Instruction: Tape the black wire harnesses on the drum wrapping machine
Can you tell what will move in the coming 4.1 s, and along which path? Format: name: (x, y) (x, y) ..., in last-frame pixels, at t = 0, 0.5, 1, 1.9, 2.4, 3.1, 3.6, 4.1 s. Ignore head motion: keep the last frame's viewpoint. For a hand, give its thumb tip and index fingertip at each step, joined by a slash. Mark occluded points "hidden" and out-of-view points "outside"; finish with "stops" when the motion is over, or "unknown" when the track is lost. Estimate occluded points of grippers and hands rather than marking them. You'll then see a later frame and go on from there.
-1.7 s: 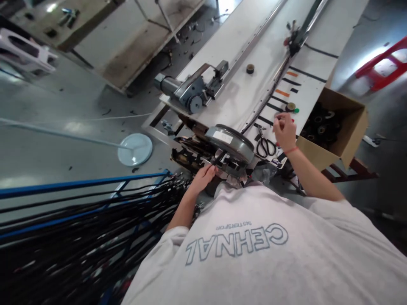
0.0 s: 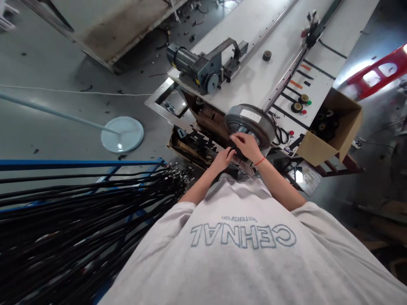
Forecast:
black wire harness: (234, 153) (237, 149) (234, 151) (224, 166) (226, 161) (214, 165) (212, 177) (219, 168)
left hand: (235, 151)/(236, 155) (235, 149)/(236, 154) (234, 155)/(233, 160) (222, 177)/(218, 185) (224, 170)/(220, 177) (202, 175)/(201, 177) (195, 199)/(187, 202) (212, 184)/(209, 191)
right hand: (232, 137)/(231, 140) (246, 146)/(240, 140) (246, 146)/(243, 145) (294, 130)/(300, 137) stops

